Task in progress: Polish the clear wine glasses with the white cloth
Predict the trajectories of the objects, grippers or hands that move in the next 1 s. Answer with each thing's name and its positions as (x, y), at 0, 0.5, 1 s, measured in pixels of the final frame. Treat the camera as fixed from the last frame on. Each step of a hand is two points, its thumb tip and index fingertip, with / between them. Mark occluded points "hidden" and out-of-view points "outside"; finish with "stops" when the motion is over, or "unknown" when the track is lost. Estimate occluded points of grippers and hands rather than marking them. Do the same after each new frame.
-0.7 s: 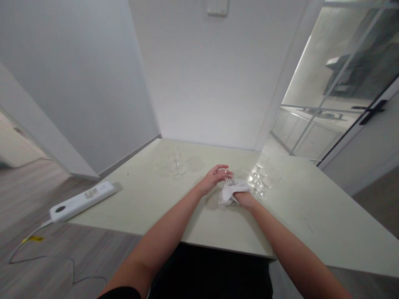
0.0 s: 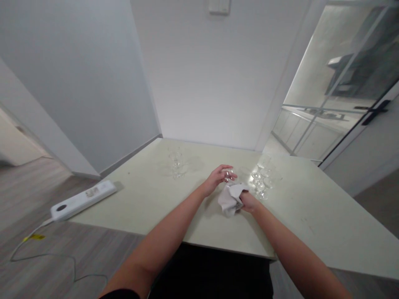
clear wine glass: (229, 184) (225, 175) (228, 184)
white cloth: (231, 199) (228, 185) (235, 188)
left hand: (228, 175)/(231, 169) (220, 166)/(220, 161) (231, 178)/(225, 160)
right hand: (228, 189)/(228, 192) (233, 180)/(230, 178) (229, 183)/(228, 179)

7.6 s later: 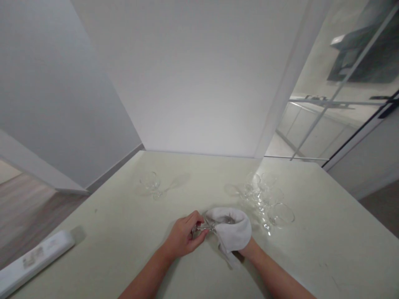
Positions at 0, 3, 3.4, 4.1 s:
clear wine glass: (215, 225) (219, 234) (218, 233) (216, 225)
left hand: (205, 231)/(204, 227) (205, 217)/(203, 222) (204, 216)/(204, 221) (203, 212)/(201, 217)
right hand: (216, 228)/(215, 217) (217, 235)/(211, 231) (219, 234)/(212, 235) unknown

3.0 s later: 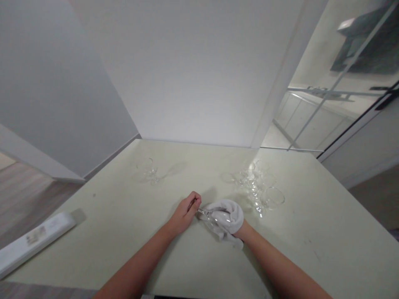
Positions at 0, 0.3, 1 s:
clear wine glass: (213, 216) (213, 215) (211, 208)

